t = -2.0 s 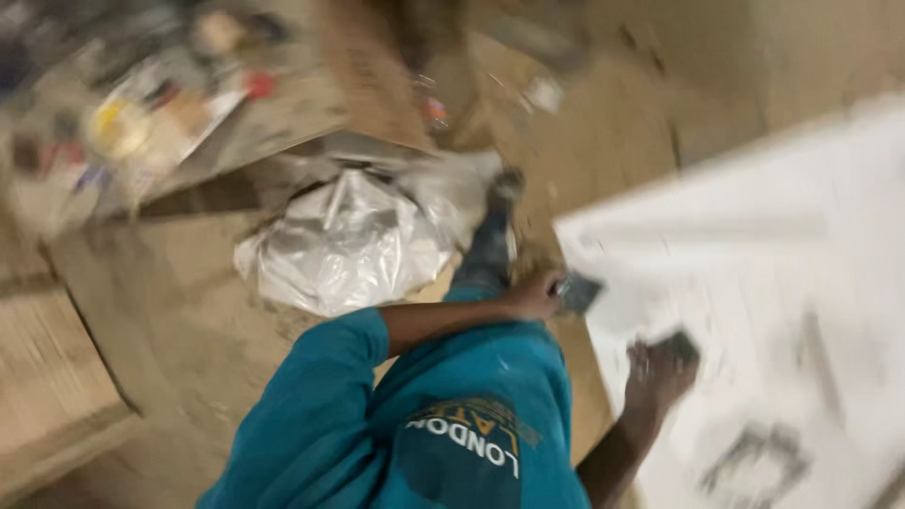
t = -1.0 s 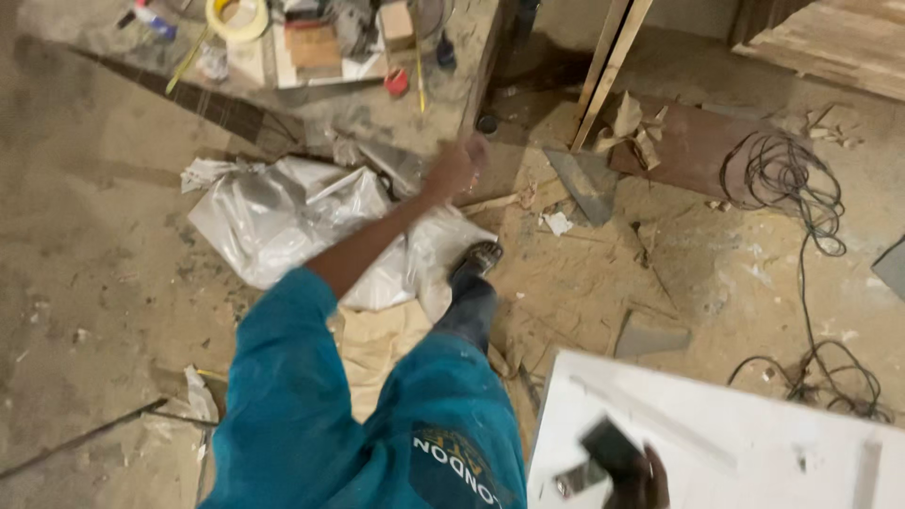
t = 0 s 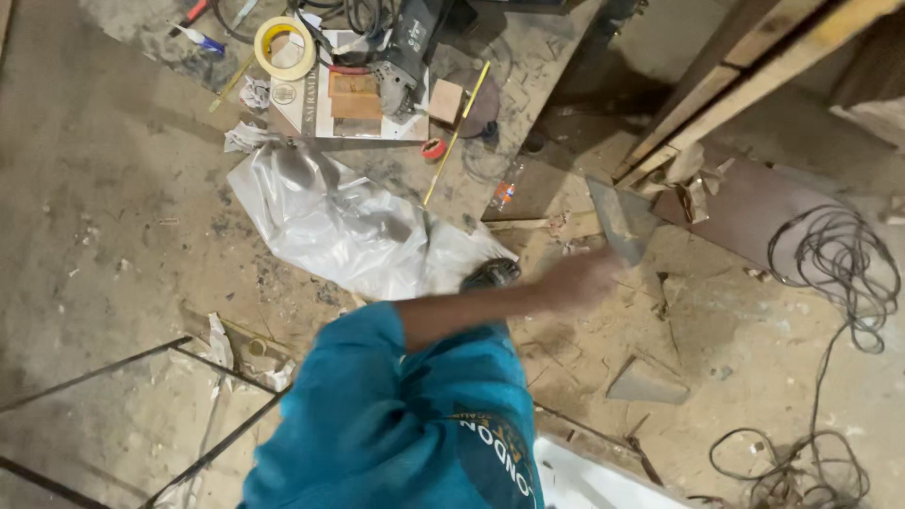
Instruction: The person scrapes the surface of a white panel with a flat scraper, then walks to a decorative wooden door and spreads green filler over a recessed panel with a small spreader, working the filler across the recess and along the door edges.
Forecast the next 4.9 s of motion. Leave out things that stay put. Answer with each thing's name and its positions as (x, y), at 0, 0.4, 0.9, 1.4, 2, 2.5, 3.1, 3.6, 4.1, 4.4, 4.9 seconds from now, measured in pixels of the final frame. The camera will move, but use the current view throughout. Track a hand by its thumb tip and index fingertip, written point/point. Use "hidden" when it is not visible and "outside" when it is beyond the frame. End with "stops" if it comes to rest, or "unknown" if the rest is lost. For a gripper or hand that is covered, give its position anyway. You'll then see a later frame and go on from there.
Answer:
dark flat metal scraper blade: outside outside outside outside (490, 508) (482, 503) outside (489, 463) (474, 452) (480, 464) (489, 487)
left hand: (617, 286)/(630, 270) outside outside (521, 500)/(516, 494) outside/(517, 508) outside/(512, 496) outside/(511, 506) (497, 466)/(514, 454) (477, 451)/(467, 433) (471, 488)/(477, 468) (483, 498)/(481, 498)
right hand: (609, 481)/(623, 480) (560, 500)/(580, 502) outside outside outside/(496, 508) (483, 506)/(484, 499) outside outside outside outside outside

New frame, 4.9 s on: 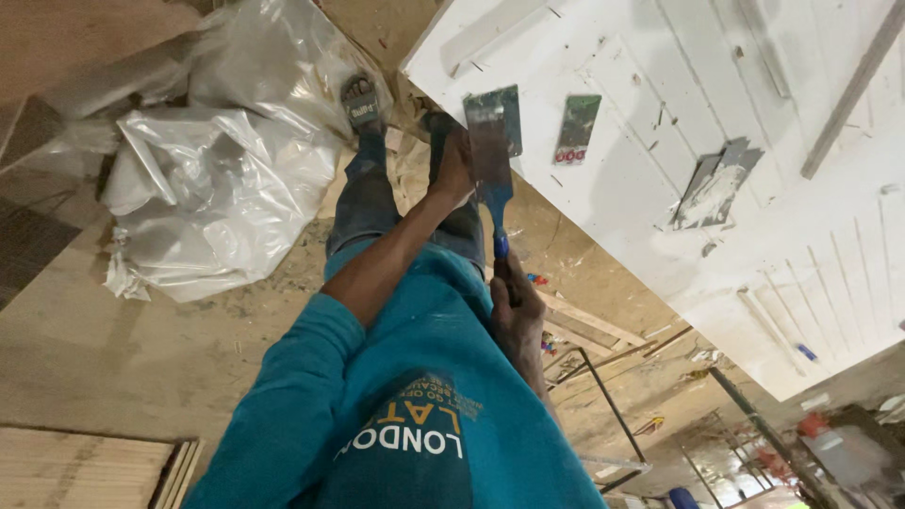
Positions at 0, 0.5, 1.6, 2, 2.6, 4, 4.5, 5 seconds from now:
dark flat metal scraper blade: (493, 123) (486, 124) (468, 121) (456, 121) (451, 118) (450, 111) (444, 112) (440, 116)
wide chisel with blue neck: (496, 212) (482, 219) (478, 205) (472, 195) (470, 203) (483, 213) (490, 173) (479, 197)
left hand: (502, 137)/(502, 140) (482, 131)/(494, 130) (476, 141)/(478, 138) (469, 142)/(474, 141) (454, 133)/(459, 118) (460, 132)/(455, 117) (456, 135)/(452, 123) (454, 130)/(451, 123)
right hand: (499, 284)/(512, 255) (485, 282)/(497, 252) (462, 275)/(481, 249) (451, 270)/(468, 244) (444, 264)/(462, 237) (456, 283)/(479, 254) (454, 267)/(477, 237) (448, 276)/(472, 247)

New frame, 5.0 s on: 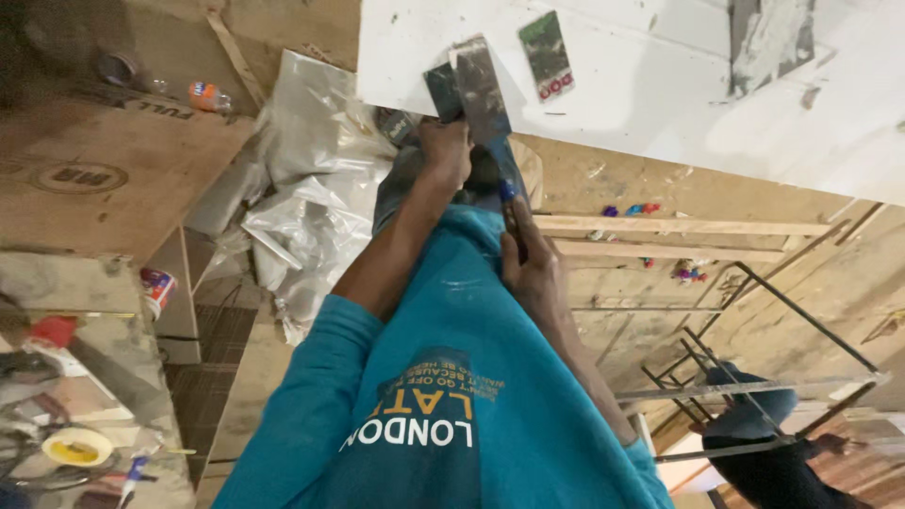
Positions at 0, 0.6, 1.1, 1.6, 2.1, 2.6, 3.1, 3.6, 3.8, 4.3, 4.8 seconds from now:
dark flat metal scraper blade: (452, 92) (459, 87) (450, 88) (438, 74) (421, 65) (423, 66) (417, 77) (419, 75) (419, 67) (420, 62) (423, 51)
wide chisel with blue neck: (499, 153) (504, 165) (494, 156) (505, 164) (513, 144) (539, 121) (508, 93) (511, 98) (527, 112) (510, 111) (521, 93)
left hand: (472, 98)/(467, 93) (472, 99)/(464, 94) (475, 93)/(468, 91) (440, 97)/(430, 99) (450, 68)/(437, 59) (455, 74)/(446, 63) (454, 79)/(437, 68) (453, 73)/(443, 66) (452, 72)/(441, 59) (455, 69)/(444, 59) (442, 66)/(425, 70)
right hand: (514, 240)/(527, 203) (514, 247)/(524, 208) (509, 233)/(517, 194) (534, 242)/(541, 203) (554, 219)/(555, 178) (592, 192)/(586, 155) (582, 168)/(569, 133) (579, 172)/(565, 138) (573, 173)/(561, 136) (555, 182)/(546, 144) (571, 175)/(573, 131)

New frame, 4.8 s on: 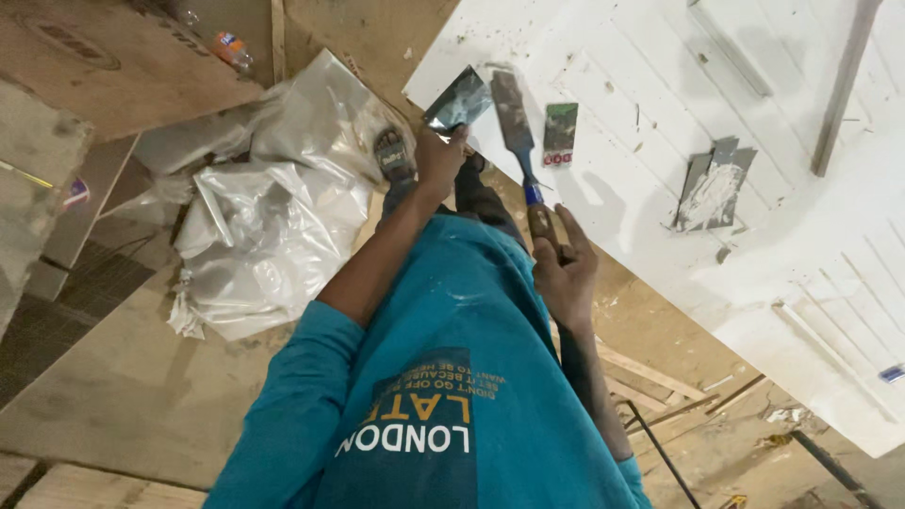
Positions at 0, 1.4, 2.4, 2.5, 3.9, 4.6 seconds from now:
wide chisel with blue neck: (526, 164) (481, 168) (484, 190) (483, 185) (493, 196) (479, 182)
left hand: (468, 120)/(453, 117) (463, 124)/(459, 136) (462, 124)/(454, 134) (460, 124)/(454, 133) (477, 121)/(475, 109) (468, 132)/(474, 111)
right hand: (542, 244)/(555, 211) (494, 230)/(492, 207) (493, 228)/(487, 207) (494, 223)/(487, 203) (507, 239)/(497, 224) (496, 232)/(486, 215)

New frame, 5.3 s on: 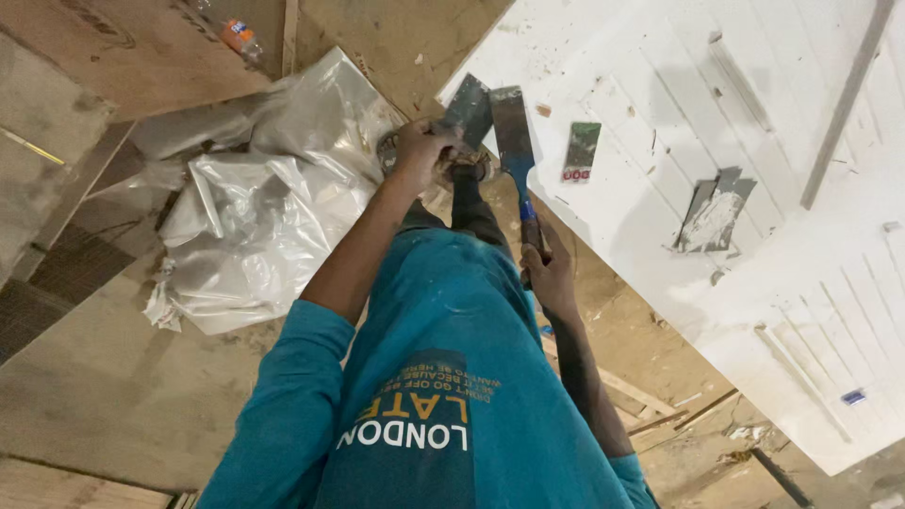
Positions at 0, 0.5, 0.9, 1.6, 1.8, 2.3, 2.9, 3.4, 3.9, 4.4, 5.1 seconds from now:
dark flat metal scraper blade: (468, 112) (458, 105) (454, 115) (455, 106) (456, 91) (474, 120) (494, 143) (483, 138) (632, 335) (718, 449) outside
wide chisel with blue neck: (522, 182) (515, 190) (505, 177) (497, 186) (497, 166) (535, 198) (498, 177) (618, 141) hidden hidden hidden
left hand: (466, 121)/(460, 117) (474, 116)/(469, 102) (476, 122)/(469, 107) (474, 115)/(472, 104) (477, 101)/(457, 91) (477, 136)/(460, 145) (495, 126)/(497, 125) (536, 166)/(530, 164) (659, 256)/(650, 246) (738, 448)/(727, 438) outside
right hand: (527, 247)/(536, 217) (524, 242)/(529, 213) (523, 255)/(528, 230) (504, 239)/(514, 212) (508, 237)/(516, 209) (528, 260)/(539, 235) (495, 244)/(504, 218) (593, 194)/(625, 181) (633, 348)/(640, 334) (716, 452)/(711, 440) (778, 501)/(774, 490)

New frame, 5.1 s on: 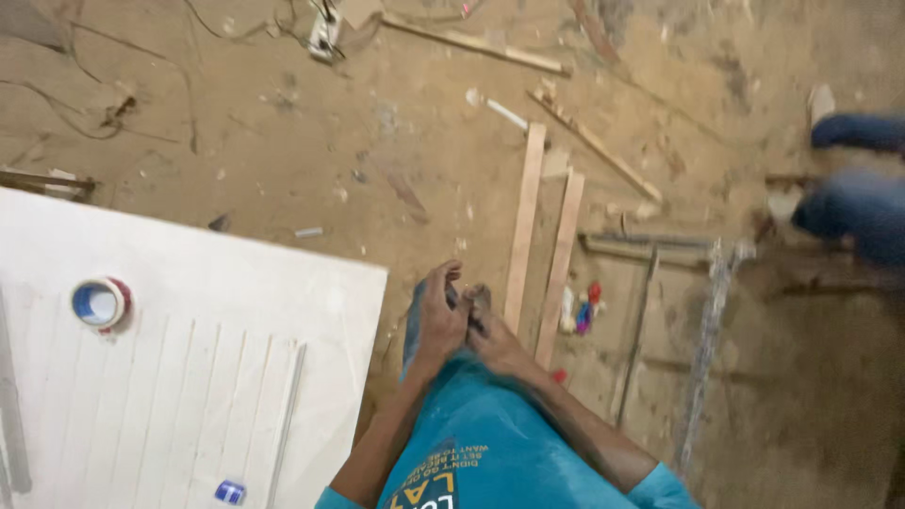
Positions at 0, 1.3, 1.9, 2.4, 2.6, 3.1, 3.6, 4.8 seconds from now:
dark flat metal scraper blade: (460, 300) outside outside outside outside outside outside outside
left hand: (466, 286)/(454, 266) outside outside outside outside outside outside outside
right hand: (463, 329)/(459, 307) outside outside outside outside outside outside outside

